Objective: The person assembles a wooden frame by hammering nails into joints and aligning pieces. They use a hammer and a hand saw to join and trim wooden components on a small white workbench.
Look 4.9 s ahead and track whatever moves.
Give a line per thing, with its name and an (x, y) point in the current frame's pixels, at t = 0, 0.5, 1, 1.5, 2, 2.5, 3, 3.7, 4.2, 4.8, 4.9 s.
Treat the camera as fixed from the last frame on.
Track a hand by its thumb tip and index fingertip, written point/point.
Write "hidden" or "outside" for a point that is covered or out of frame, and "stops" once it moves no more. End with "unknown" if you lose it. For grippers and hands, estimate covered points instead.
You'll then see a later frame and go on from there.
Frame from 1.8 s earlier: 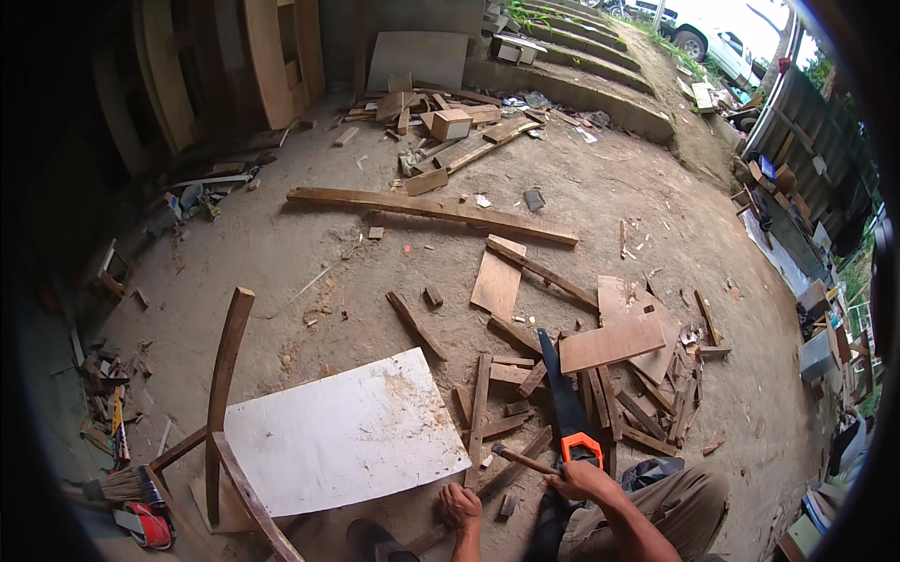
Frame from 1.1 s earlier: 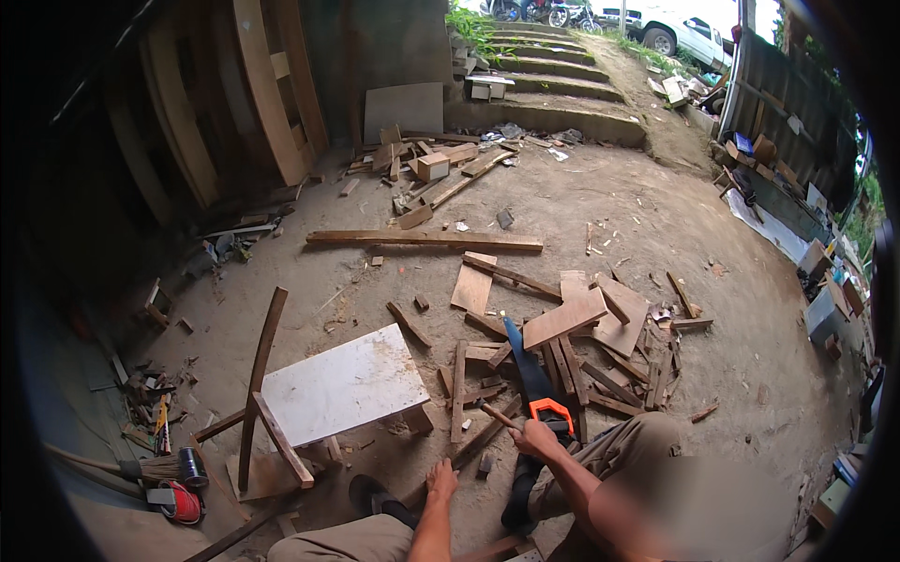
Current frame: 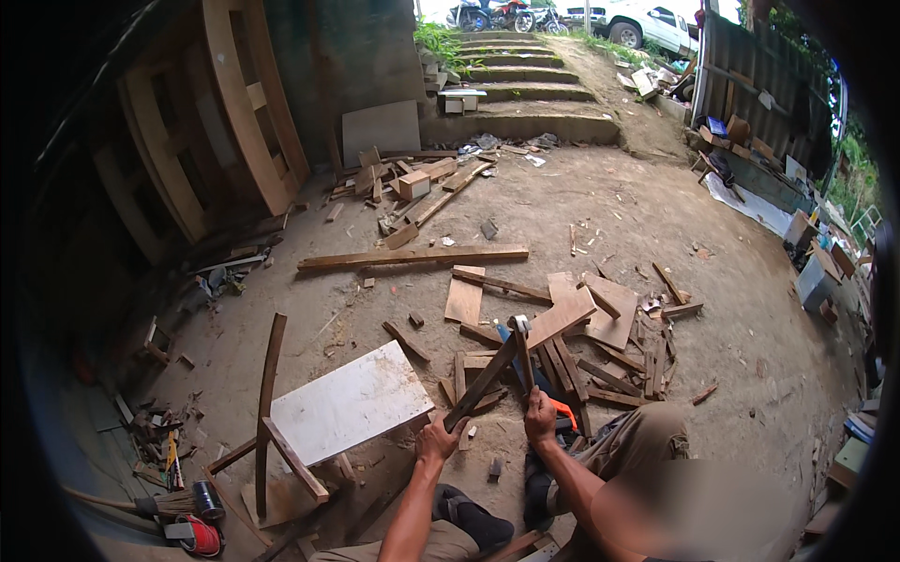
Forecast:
wooden-handled hammer: (525, 360) (521, 390) (519, 426) stops
hand saw with orange handle: (541, 384) (541, 384) (536, 391) (534, 393) (615, 322) (620, 336) (579, 349) (474, 362) (462, 346) (428, 355) (430, 351)
long dark wooden strip: (456, 417) (443, 417) (472, 423) (500, 399) (559, 370) (557, 414) (524, 418) (448, 413) (433, 409) (402, 413) (404, 407)
T-shaped wooden frame piece: (264, 419) (264, 419) (264, 419) (264, 419) (264, 419) (264, 419) (265, 421) (217, 441) (209, 421) (201, 424) (197, 405)
left hand: (469, 419)/(446, 422) (447, 432)/(427, 443) (473, 430)/(461, 431) (502, 413)/(485, 414) (565, 396)/(544, 389) (404, 423)/(378, 412) (319, 449)/(311, 455) (286, 478)/(296, 487) (282, 473)/(293, 484) (274, 489)/(284, 498) (276, 486)/(282, 492)
right hand: (536, 386)/(530, 401) (527, 418)/(526, 428) (535, 425)/(544, 421) (534, 405)/(537, 414) (612, 347)/(599, 352) (588, 366)/(593, 366) (544, 374)/(562, 370) (439, 396)/(457, 387) (431, 372)/(442, 369) (388, 386)/(407, 377) (390, 385)/(407, 375)

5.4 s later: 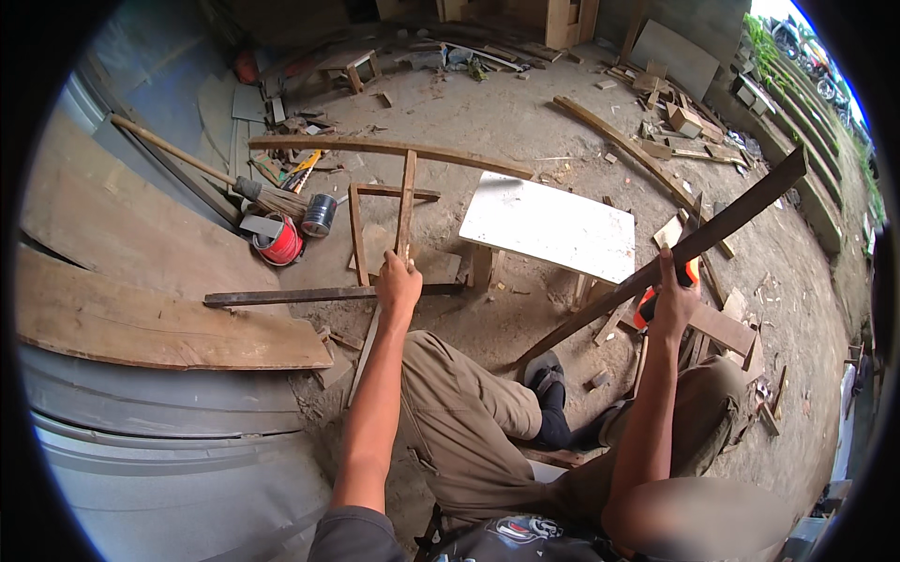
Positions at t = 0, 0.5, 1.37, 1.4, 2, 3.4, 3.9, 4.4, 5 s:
hand saw with orange handle: (689, 259) (693, 270) (704, 298) (709, 299) (731, 332) (689, 293) (707, 326) (749, 365) (741, 389)
long dark wooden strip: (652, 273) (664, 279) (689, 280) (691, 282) (632, 243) (543, 252) (525, 259) (558, 259) (592, 258)
T-shaped wooden frame piece: (411, 152) (363, 202) (355, 209) stops
left hand: (410, 261)/(397, 261) (402, 272)/(392, 286) (620, 336)/(626, 308) (619, 333)/(626, 306) (612, 250)/(610, 221) (647, 285)/(644, 265) (650, 301)/(648, 280) (704, 315)/(696, 294) (707, 332)/(714, 310)
right hand: (666, 249)/(670, 256) (669, 263)/(676, 266) (686, 300)/(689, 298) (691, 299)/(693, 299) (729, 318)/(715, 324) (694, 333)/(681, 340) (705, 364)/(693, 373) (734, 416)/(715, 426) (724, 421)/(710, 426)

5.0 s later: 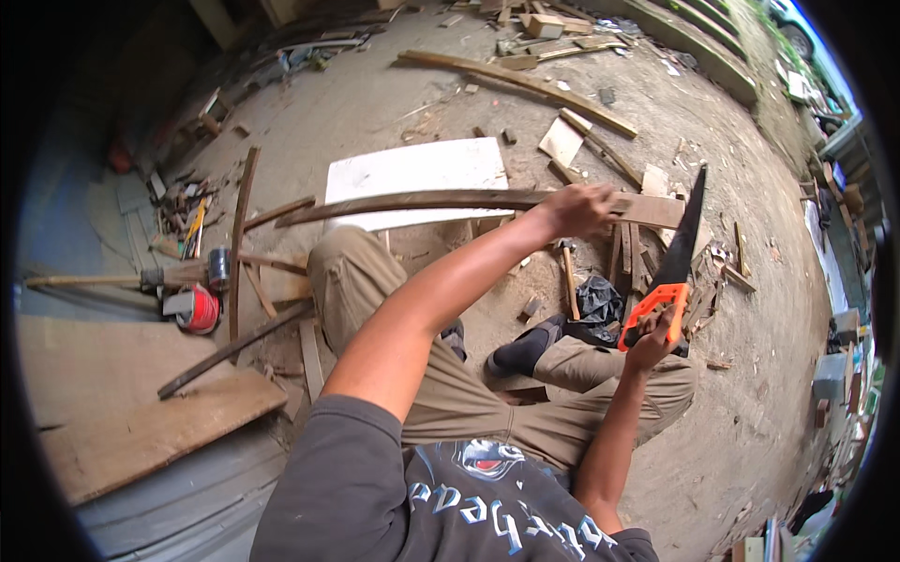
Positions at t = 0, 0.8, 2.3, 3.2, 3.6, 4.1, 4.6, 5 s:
hand saw with orange handle: (676, 264) (553, 237) (535, 257) (544, 264) (544, 272) (542, 276) (541, 255) (543, 243)
long dark wooden strip: (447, 198) (394, 205) (404, 199) (402, 202) (405, 199) stops
left hand: (610, 219)/(608, 194) (514, 209)/(510, 189) (506, 210)/(517, 198) (507, 212)/(519, 199) (507, 208)/(519, 195) (507, 206)/(519, 195) (509, 207)/(518, 195) (517, 203)/(508, 186)
right hand: (670, 305)/(656, 315) (547, 282)/(549, 289) (528, 306)/(534, 322) (542, 308)/(546, 326) (540, 320)/(545, 341) (538, 325)/(544, 345) (537, 301)/(542, 320) (540, 291)/(544, 310)

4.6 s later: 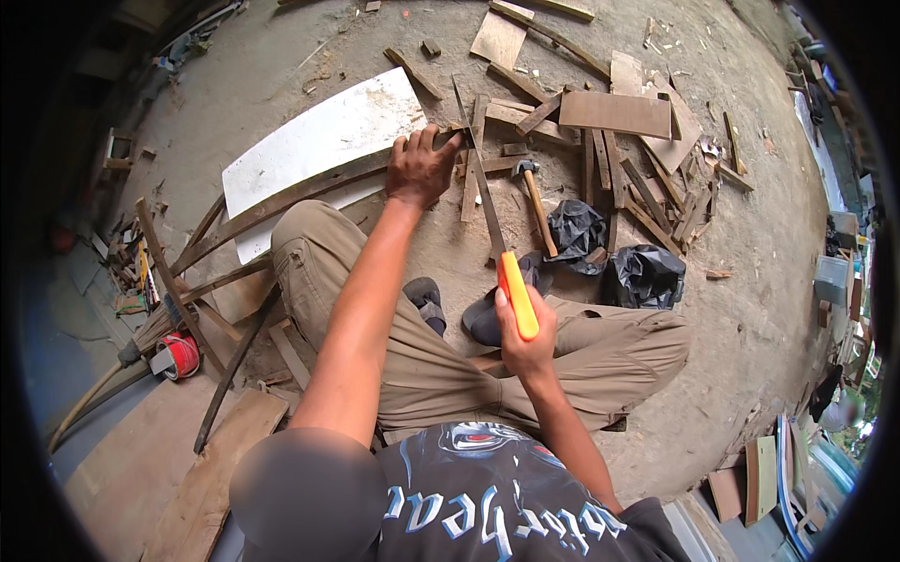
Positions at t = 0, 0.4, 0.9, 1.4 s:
hand saw with orange handle: (496, 232) (496, 213) (486, 172) (492, 196)
right hand: (499, 297)/(509, 317) (501, 281)/(510, 303) (494, 241)/(499, 262) (498, 258)/(501, 279)

